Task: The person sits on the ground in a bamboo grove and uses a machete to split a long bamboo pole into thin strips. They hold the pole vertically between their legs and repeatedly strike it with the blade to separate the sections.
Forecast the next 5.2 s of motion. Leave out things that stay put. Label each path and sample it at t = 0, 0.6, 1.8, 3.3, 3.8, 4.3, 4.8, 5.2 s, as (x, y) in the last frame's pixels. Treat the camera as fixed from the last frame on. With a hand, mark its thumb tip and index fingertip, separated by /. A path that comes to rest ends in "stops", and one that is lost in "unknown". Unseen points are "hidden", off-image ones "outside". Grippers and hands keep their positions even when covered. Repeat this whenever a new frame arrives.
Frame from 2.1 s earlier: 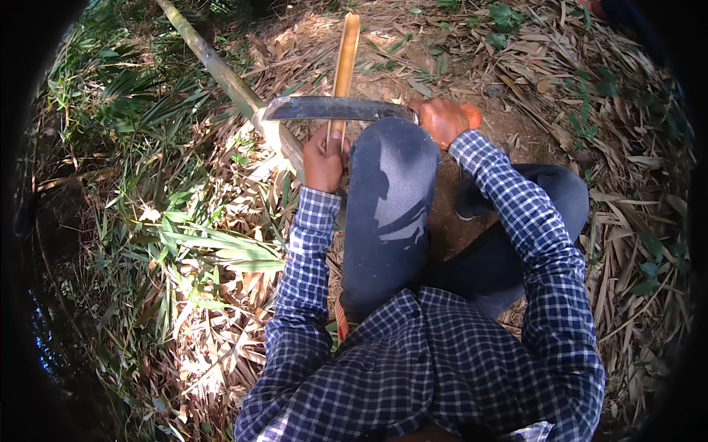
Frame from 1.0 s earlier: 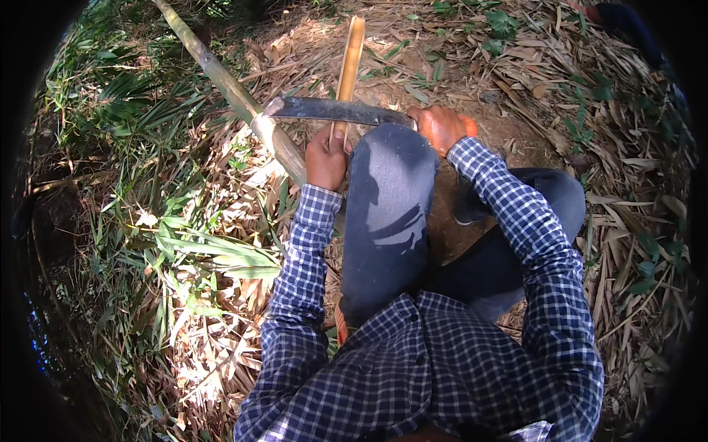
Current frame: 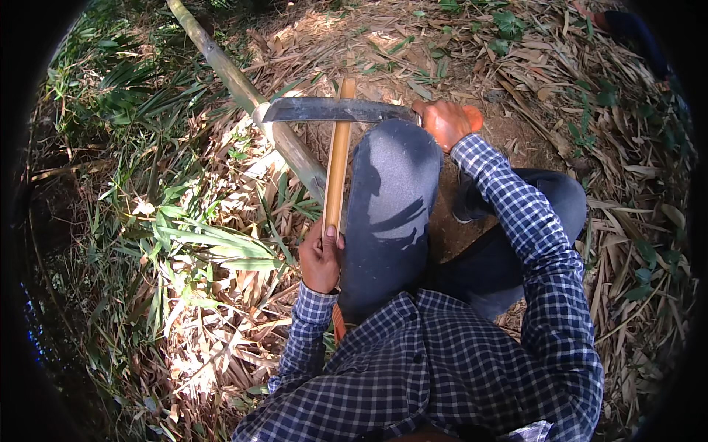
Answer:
short split bamboo strip: (337, 164) (328, 159) (335, 168) (324, 166) (352, 88) (338, 165) (331, 124) (350, 93)
left hand: (330, 226)/(335, 214) (322, 214)/(331, 221) (330, 229)/(337, 227) (320, 227)/(326, 221) (342, 135)/(348, 134) (329, 222)/(334, 211) (326, 173)/(334, 178) (341, 138)/(349, 138)

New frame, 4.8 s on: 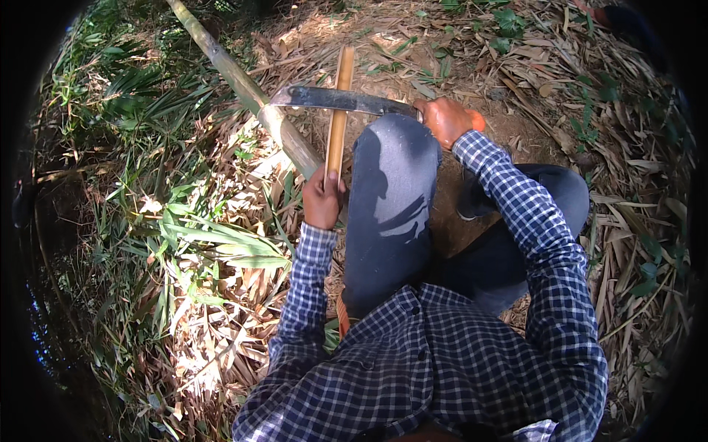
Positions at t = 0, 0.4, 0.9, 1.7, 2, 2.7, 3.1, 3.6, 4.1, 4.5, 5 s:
short split bamboo strip: (338, 122) (356, 91) (344, 172) (352, 96) (349, 108) (339, 165) (335, 192) (335, 76) (341, 86) (335, 122) (338, 94)
left hand: (333, 169)/(342, 174) (347, 135)/(356, 135) (335, 227)/(341, 218) (345, 147)/(352, 146) (343, 160)/(350, 158) (334, 224)/(343, 226) (331, 254)/(340, 253) (332, 116)/(340, 133) (340, 129)/(347, 144) (335, 173)/(346, 176) (334, 137)/(343, 146)
right hand: (424, 118)/(421, 112) (418, 120)/(425, 111) (425, 119)/(424, 110) (425, 119)/(420, 112) (427, 117)/(419, 108) (422, 117)/(420, 109) (417, 121)/(423, 110) (422, 121)/(417, 115) (421, 121)/(418, 112) (407, 126)/(419, 111) (411, 124)/(418, 112)

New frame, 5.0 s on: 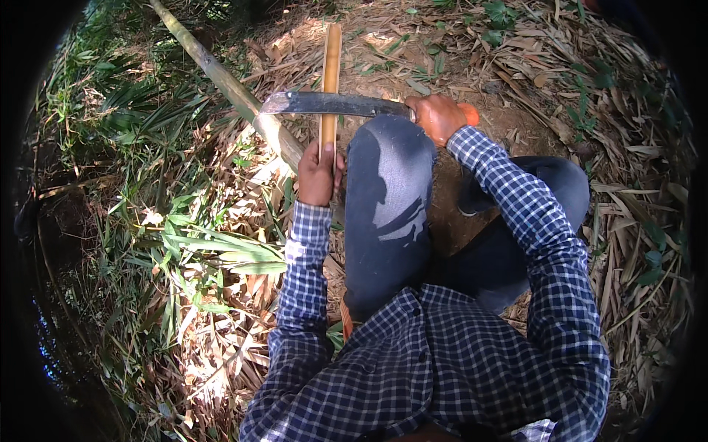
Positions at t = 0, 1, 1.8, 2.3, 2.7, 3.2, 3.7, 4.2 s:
short split bamboo strip: (330, 96) (329, 178) (333, 99) (332, 132) (323, 136) (336, 126) (331, 176) (333, 87)
left hand: (329, 140)/(339, 149) (329, 234)/(339, 235) (336, 144)/(345, 152) (332, 182)/(343, 184) (324, 184)/(334, 190) (338, 174)/(347, 175) (331, 229)/(342, 228) (332, 130)/(339, 140)

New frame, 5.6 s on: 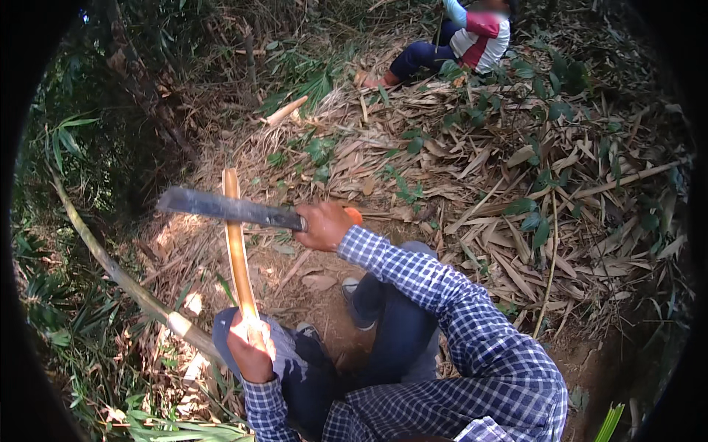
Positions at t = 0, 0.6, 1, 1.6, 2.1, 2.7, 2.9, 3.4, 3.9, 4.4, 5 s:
machete with orange handle: (260, 214) (235, 220) (231, 296) (226, 288) (224, 309) (224, 259) (229, 288) (223, 268) (232, 305) (228, 254) (232, 297)
short split bamboo strip: (239, 263) (213, 279) (206, 288) (212, 304) (192, 302) (208, 312) (208, 308) (213, 311) (211, 313) (210, 322) (215, 319)
left hand: (246, 315)/(252, 315) (231, 338)/(241, 332) (230, 345)/(237, 341) (238, 361)/(242, 352) (215, 340)/(223, 333) (229, 358)/(245, 358) (230, 358)/(246, 360) (233, 357)/(245, 357) (236, 366)/(248, 368) (233, 370)/(245, 370) (237, 366)/(249, 367)
right hand: (294, 236)/(297, 227) (282, 243)/(284, 230) (268, 277)/(267, 265) (266, 273)/(264, 262) (265, 296)/(262, 281) (267, 275)/(268, 263) (269, 269)/(266, 259) (265, 276)/(266, 264) (267, 283)/(264, 271) (267, 268)/(267, 258) (269, 292)/(267, 275)

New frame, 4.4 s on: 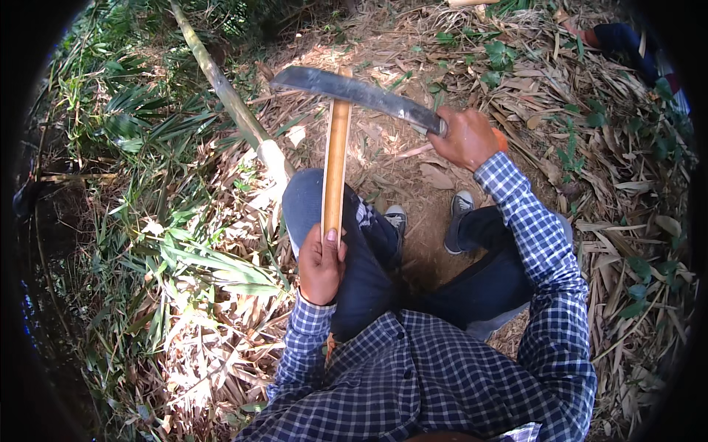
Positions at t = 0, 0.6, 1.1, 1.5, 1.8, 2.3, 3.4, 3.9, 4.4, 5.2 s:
machete with orange handle: (391, 103) (373, 148) (364, 158) (365, 162) (372, 144) (363, 152) (363, 151) (355, 187) (378, 115) (366, 135)
short split bamboo strip: (335, 165) (343, 163) (350, 167) (346, 170) (345, 174) (333, 170) (339, 182) (329, 160) (339, 171) (335, 163)
left hand: (331, 226)/(342, 231) (338, 224)/(349, 229) (341, 233)/(352, 239) (339, 237)/(349, 241) (339, 241)/(349, 247) (333, 228)/(344, 232) (336, 245)/(347, 250) (329, 223)/(341, 223) (335, 235)/(346, 237) (332, 229)/(345, 232)
right hand: (427, 139)/(432, 128) (417, 164)/(423, 146) (411, 163)/(416, 149) (410, 163)/(415, 151) (417, 144)/(422, 135) (407, 174)/(411, 159) (412, 159)/(417, 146) (401, 178)/(403, 161) (417, 150)/(422, 138) (411, 162)/(414, 147)

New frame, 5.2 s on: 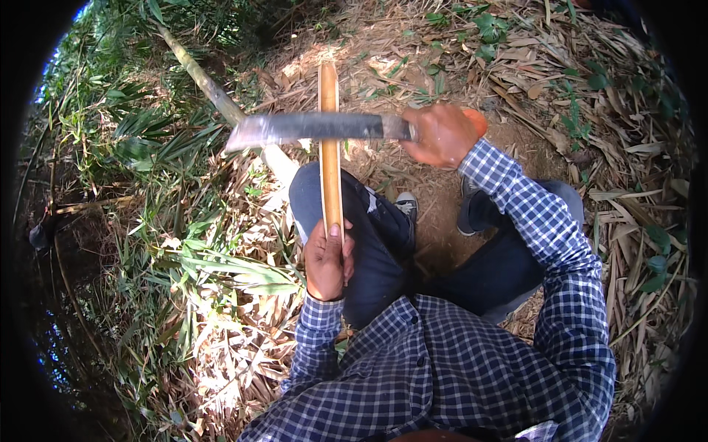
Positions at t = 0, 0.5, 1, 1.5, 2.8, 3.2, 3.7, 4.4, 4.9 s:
machete with orange handle: (358, 126) (363, 144) (366, 105) (372, 97) (381, 87) (381, 93) (352, 136) (354, 145) (364, 107)
short split bamboo strip: (330, 158) (326, 160) (331, 170) (327, 146) (310, 100) (315, 100) (319, 114) (325, 150) (331, 165)
left hand: (333, 223)/(348, 224) (327, 224)/(342, 226) (329, 232)/(343, 234) (318, 214)/(333, 217) (275, 168)/(261, 165) (352, 129)/(366, 121) (331, 150)/(346, 151) (329, 201)/(344, 209) (331, 217)/(346, 227)
right hand: (407, 147)/(409, 132) (408, 141)/(413, 130) (411, 132)/(417, 119) (423, 104)/(428, 96) (398, 124)/(407, 124) (395, 141)/(396, 142) (402, 141)/(404, 121) (404, 143)/(407, 127) (404, 127)/(412, 113)

